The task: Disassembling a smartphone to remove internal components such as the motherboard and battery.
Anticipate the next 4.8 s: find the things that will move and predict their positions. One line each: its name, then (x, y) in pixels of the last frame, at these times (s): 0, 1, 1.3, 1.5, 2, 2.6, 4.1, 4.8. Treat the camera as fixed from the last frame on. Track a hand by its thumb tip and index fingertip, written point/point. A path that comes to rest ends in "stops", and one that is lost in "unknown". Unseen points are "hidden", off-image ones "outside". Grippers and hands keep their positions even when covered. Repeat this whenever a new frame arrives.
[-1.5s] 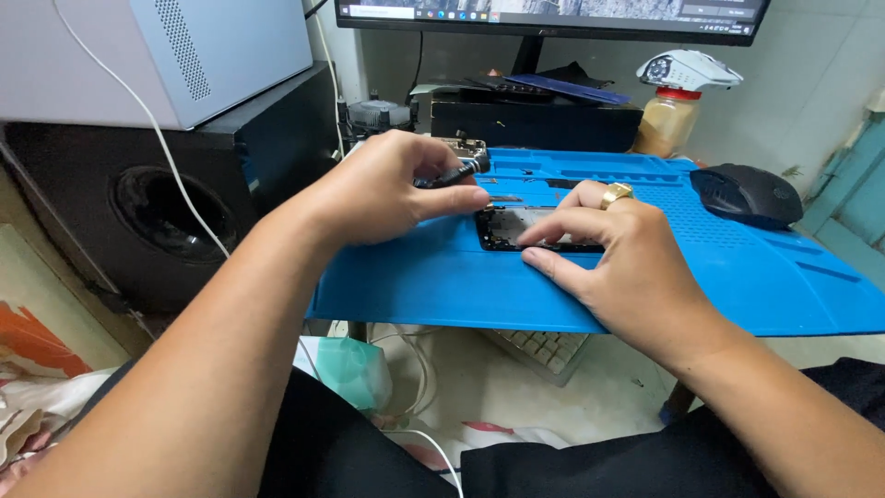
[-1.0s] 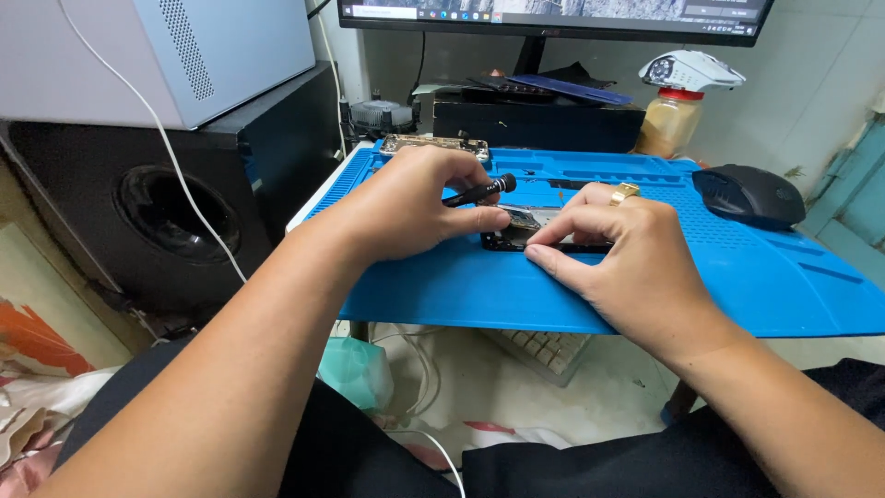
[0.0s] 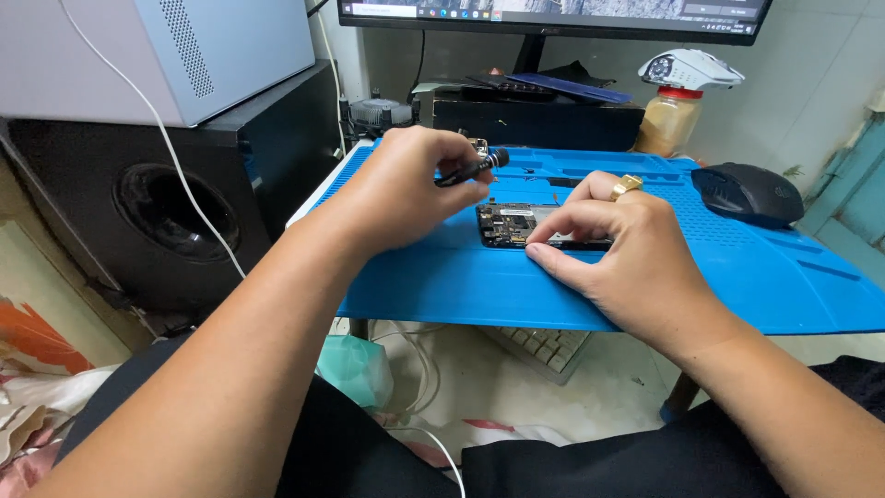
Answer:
opened smartphone with exposed circuit board: (542, 224) (571, 232) (574, 222) (555, 219) (527, 205) (513, 196) (523, 214) (524, 218)
black precision screwdriver: (466, 170) (463, 141) (458, 136) (454, 137) (442, 128) (444, 122) (459, 137) (465, 134)
left hand: (491, 188)/(479, 189) (491, 148)/(474, 174) (503, 155)/(483, 156) (517, 147)/(481, 155) (498, 143)/(485, 147) (505, 135)/(488, 128) (515, 153)/(502, 145) (520, 159)/(498, 138)
right hand: (531, 247)/(529, 249) (532, 250)/(515, 174) (515, 208)/(541, 145) (496, 184)/(545, 120) (531, 122)/(518, 140) (545, 123)/(522, 132) (553, 137)/(539, 145) (564, 143)/(540, 153)

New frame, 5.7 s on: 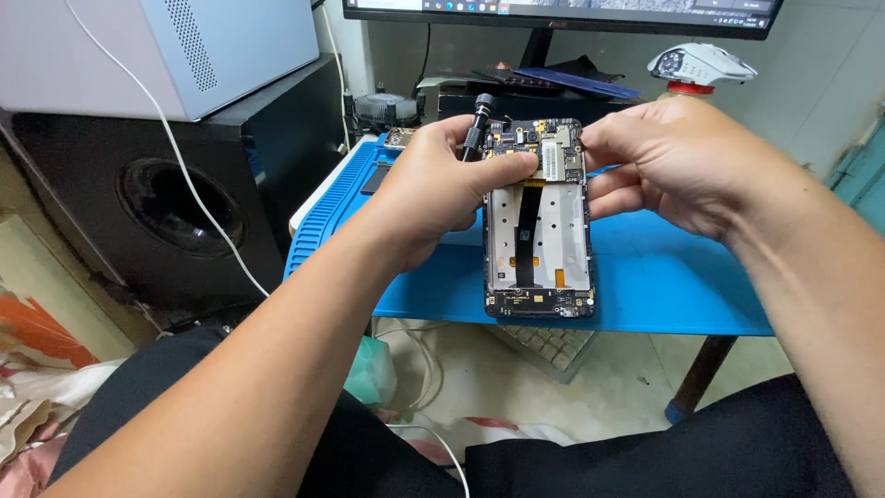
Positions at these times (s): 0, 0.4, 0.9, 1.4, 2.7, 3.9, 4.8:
opened smartphone with exposed circuit board: (538, 217) (539, 222) (538, 225) (540, 219) (545, 219) (539, 196) (548, 207)
black precision screwdriver: (476, 131) (481, 134) (482, 136) (479, 132) (478, 134) (460, 122) (473, 125)
left hand: (532, 159)/(522, 152) (537, 165)/(526, 150) (538, 168)/(526, 154) (535, 158)/(524, 154) (534, 158)/(521, 154) (499, 127)/(500, 147) (515, 131)/(509, 160)
right hand: (578, 141)/(567, 159) (578, 144)/(567, 167) (587, 156)/(572, 179) (584, 132)/(560, 151) (558, 134)/(548, 150) (550, 126)/(545, 138) (526, 144)/(522, 137)

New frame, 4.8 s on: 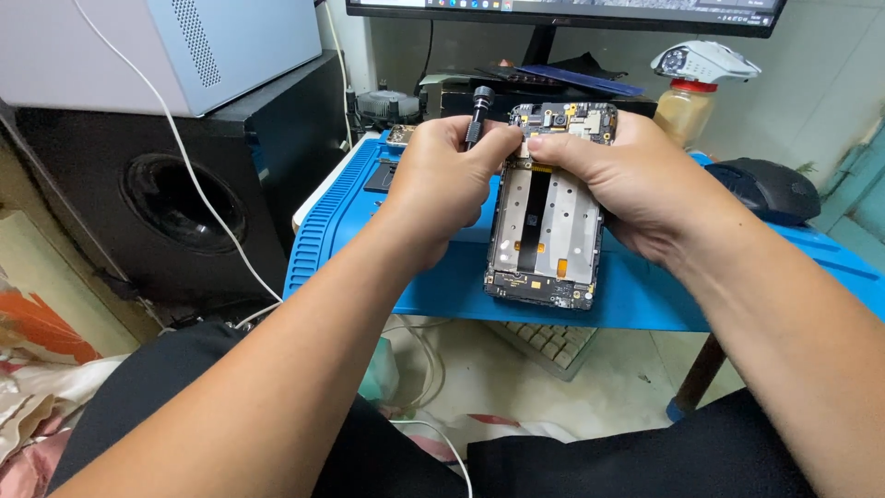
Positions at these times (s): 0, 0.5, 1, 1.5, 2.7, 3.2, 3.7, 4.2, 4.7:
opened smartphone with exposed circuit board: (550, 205) (550, 202) (553, 204) (556, 201) (556, 205) (571, 194) (578, 189) (590, 188) (676, 177)
black precision screwdriver: (476, 122) (475, 120) (473, 123) (480, 117) (478, 125) (453, 115) (472, 98) (471, 103) (553, 207)
left hand: (517, 128)/(511, 157) (509, 128)/(500, 156) (513, 131)/(504, 157) (512, 126)/(520, 143) (515, 137)/(498, 166) (494, 123)/(489, 144) (526, 115)/(516, 122) (509, 109)/(497, 131) (521, 211)/(562, 198)
right hand: (528, 142)/(524, 134) (531, 140)/(527, 128) (531, 142)/(524, 137) (537, 137)/(536, 141) (536, 148)/(530, 150) (557, 138)/(559, 137) (537, 143)/(545, 118) (558, 142)/(569, 123) (645, 117)/(644, 126)

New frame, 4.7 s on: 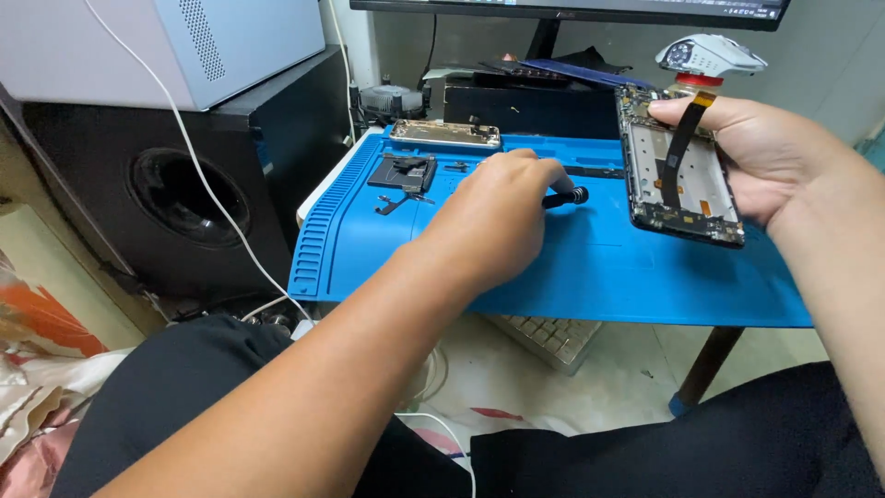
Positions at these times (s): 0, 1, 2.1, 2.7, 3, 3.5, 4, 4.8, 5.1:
opened smartphone with exposed circuit board: (679, 169) (661, 198) (665, 198) (659, 202) (657, 203) (654, 206) (621, 209) (603, 208) (601, 201)
black precision screwdriver: (556, 199) (506, 177) (559, 194) (530, 201) stops
tiny phone component: hidden hidden hidden hidden hidden hidden (512, 111) (521, 122) (540, 121)
left hand: (524, 203)/(565, 190) (501, 191)/(482, 178) (560, 207)/(533, 210) (525, 135)/(525, 136) (530, 135)/(530, 132) (537, 126)/(542, 106) (507, 109)/(522, 105) (516, 109)/(523, 110) (533, 113)/(541, 109)
right hand: (649, 109)/(648, 118) (622, 157)/(614, 172) (626, 155)/(623, 169) (619, 168)/(622, 174) (618, 169)/(622, 172) (615, 164)/(616, 171) (574, 158)/(572, 161) (556, 156)/(570, 143) (552, 151)/(571, 132)

